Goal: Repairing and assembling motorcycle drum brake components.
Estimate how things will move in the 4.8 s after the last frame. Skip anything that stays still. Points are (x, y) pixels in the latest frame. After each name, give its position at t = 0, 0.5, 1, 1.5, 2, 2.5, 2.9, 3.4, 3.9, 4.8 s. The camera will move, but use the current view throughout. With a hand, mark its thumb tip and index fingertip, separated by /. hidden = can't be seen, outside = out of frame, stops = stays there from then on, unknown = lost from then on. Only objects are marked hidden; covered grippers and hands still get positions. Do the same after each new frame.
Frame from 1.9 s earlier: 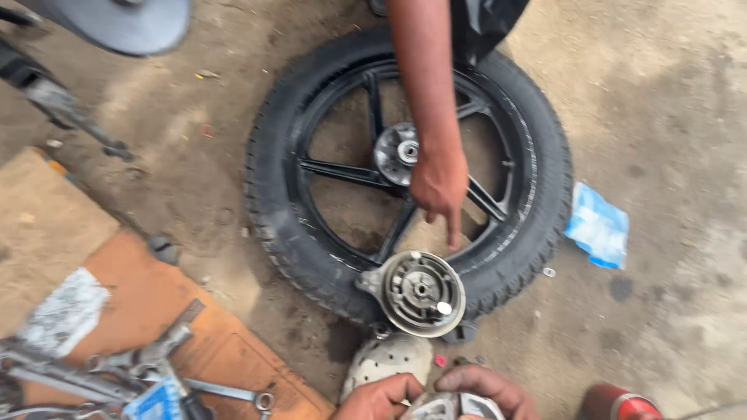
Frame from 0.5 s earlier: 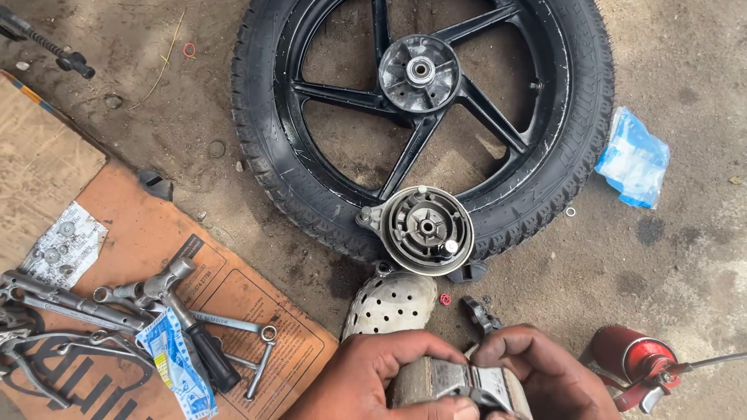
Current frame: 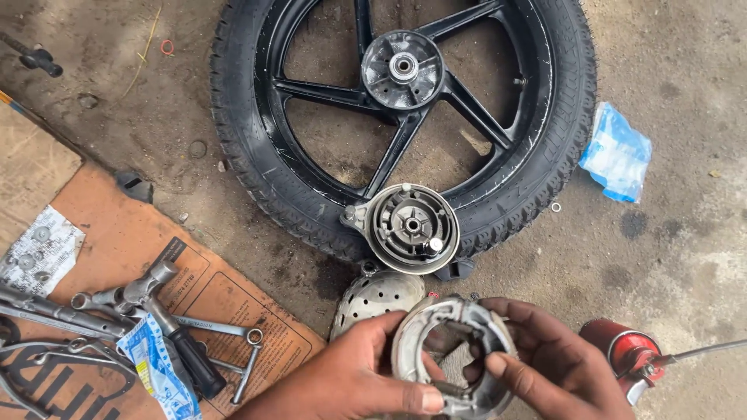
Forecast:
silver brake shoe pair with springs: (454, 358) (461, 335) (521, 304) (519, 273) stops
round metal brake backing plate: (412, 228) (412, 228) (412, 228) (397, 212) (361, 211) (327, 221) (345, 229) (342, 233) (326, 245) (343, 236)
grey cleaning rag: (459, 364) (459, 364) (459, 364) (459, 364) (396, 281) (345, 272) (364, 289) (334, 172) (392, 249) (417, 216)
left hand: (432, 393)/(439, 340) (444, 378)/(444, 332) (380, 278)/(360, 262) (375, 263)/(363, 258) (377, 260)/(358, 236) (361, 254)/(353, 241) (363, 246)/(352, 238) (357, 243)/(350, 242) (348, 217)/(344, 228) (365, 235)/(356, 229)
right hand: (495, 365)/(487, 313) (506, 336)/(499, 296) (548, 303)/(546, 286) (504, 324)/(540, 292) (445, 254)/(440, 211) (379, 229)/(363, 202) (430, 275)/(417, 280) (377, 180)/(391, 156) (346, 159)/(360, 154) (442, 181)/(442, 153)

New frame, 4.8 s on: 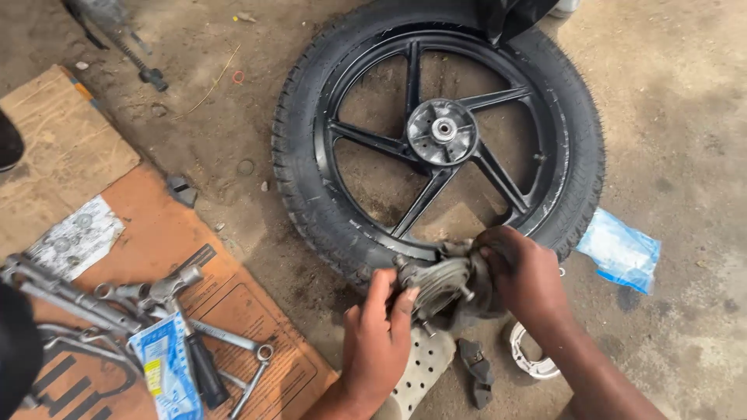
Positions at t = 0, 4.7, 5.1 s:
round metal brake backing plate: (439, 289) (729, 269) (450, 290)
right hand: (480, 256)/(483, 232) outside/(719, 244) (526, 254)/(505, 263)

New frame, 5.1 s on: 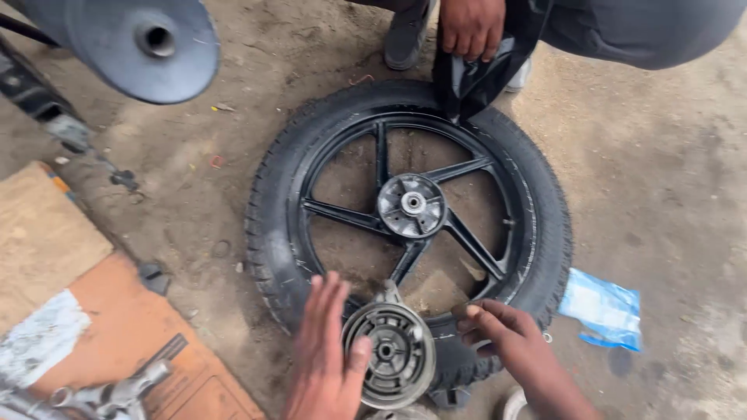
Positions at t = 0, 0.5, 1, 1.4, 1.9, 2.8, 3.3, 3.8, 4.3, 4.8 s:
round metal brake backing plate: (388, 352) (389, 345) (405, 337) (414, 337) (430, 345) (409, 341) (410, 343) (412, 347) (414, 343) (412, 350)
left hand: (352, 335)/(321, 283) (374, 375)/(343, 322) (367, 355)/(338, 339) (374, 368)/(366, 341) (380, 382)/(370, 304) (367, 404)/(359, 377) (363, 397)/(359, 375) (363, 385)/(365, 365) (375, 381)/(368, 314) (367, 387)/(367, 344)
right hand: (471, 307)/(457, 315) (416, 307)/(417, 282) (407, 303)/(398, 287) (432, 308)/(413, 288) (435, 290)/(422, 295) (433, 314)/(431, 298) (429, 317)/(421, 296) (431, 322)/(423, 299) (439, 325)/(427, 299) (440, 335)/(423, 299)

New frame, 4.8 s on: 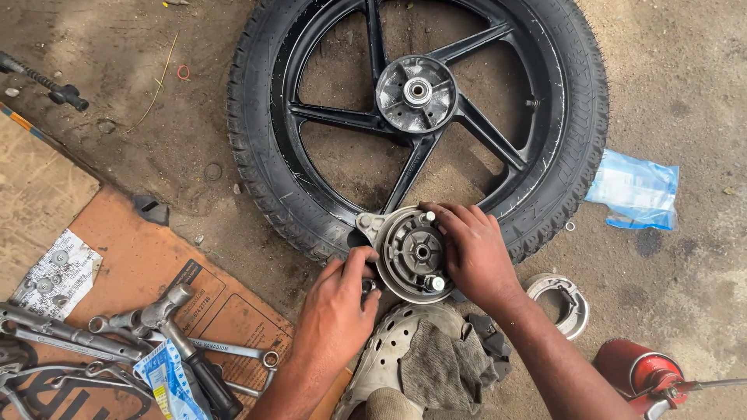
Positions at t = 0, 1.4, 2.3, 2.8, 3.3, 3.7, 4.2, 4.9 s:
round metal brake backing plate: (419, 253) (422, 255) (436, 242) (436, 241) (435, 244) (424, 247) (422, 246) (426, 254)
left hand: (375, 294)/(369, 253) (364, 280)/(376, 237) (378, 280)/(379, 240) (382, 280)/(379, 251) (395, 279)/(374, 209) (388, 290)/(379, 232) (389, 291)/(377, 232) (374, 291)/(385, 241)
right hand: (449, 234)/(427, 199) (452, 234)/(442, 211) (464, 225)/(448, 197) (475, 236)/(463, 200) (456, 234)/(467, 205) (440, 231)/(442, 206) (438, 231)/(444, 207) (444, 247)/(449, 214)

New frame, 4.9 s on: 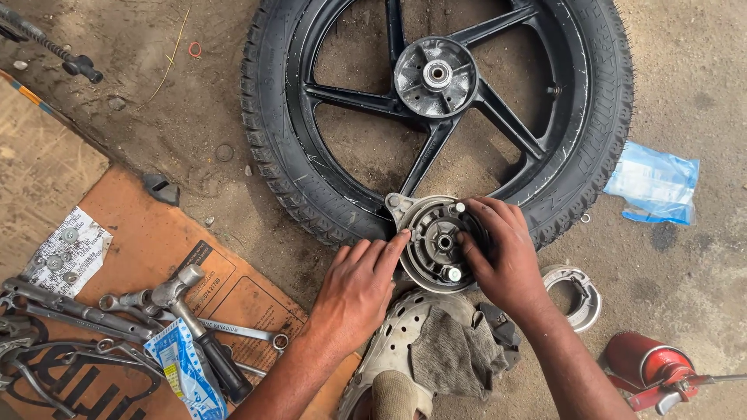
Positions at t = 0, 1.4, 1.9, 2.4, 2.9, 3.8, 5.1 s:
silver brake shoe pair with springs: (570, 299) (572, 292) (574, 301) (491, 358) (464, 322) (445, 234) (453, 257)
round metal brake backing plate: (442, 244) (444, 242) (444, 242) (444, 242) (444, 242) (444, 240) (450, 262)
left hand: (387, 280)/(401, 229) (397, 297)/(381, 237) (384, 304)/(365, 246) (459, 304)/(478, 308) (452, 281)/(457, 267) (427, 189)/(424, 199) (430, 193)/(421, 208)
right hand: (460, 237)/(467, 203) (575, 328)/(581, 290) (561, 339)/(569, 310) (544, 310)/(498, 329) (499, 265)/(470, 258) (459, 196)/(453, 205) (449, 208)/(450, 210)

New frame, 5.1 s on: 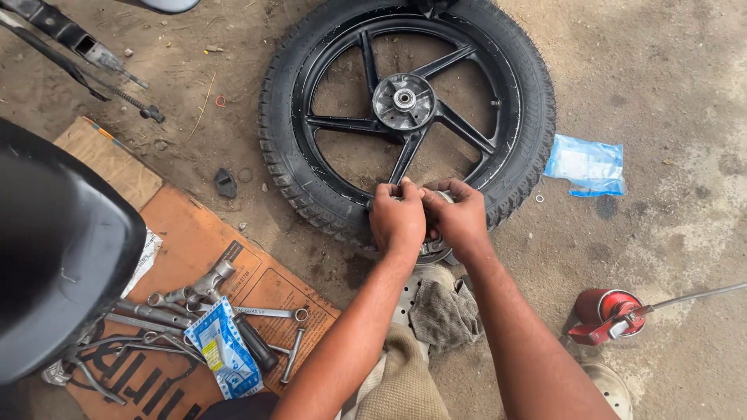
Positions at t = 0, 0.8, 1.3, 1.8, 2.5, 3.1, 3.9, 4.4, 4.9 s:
silver brake shoe pair with springs: (428, 222) (421, 221) (418, 206) (420, 206) (423, 205) (415, 224) (417, 221) (417, 218) (416, 210)
round metal brake backing plate: (430, 234) (424, 227) (407, 198) (414, 192) (421, 217) (417, 231) (417, 222) (415, 220) (420, 231)
left hand: (408, 180)/(404, 195) (402, 180)/(400, 190) (403, 191)/(400, 200) (394, 186)/(392, 196) (397, 181)/(394, 189) (396, 186)/(398, 196) (395, 183)/(399, 197) (414, 181)/(397, 193) (427, 189)/(412, 189)
right hand: (422, 189)/(425, 192) (423, 191)/(431, 193) (416, 186)/(429, 189) (414, 192)/(431, 194) (417, 188)/(433, 195) (420, 193)/(435, 197) (423, 190)/(444, 194) stops

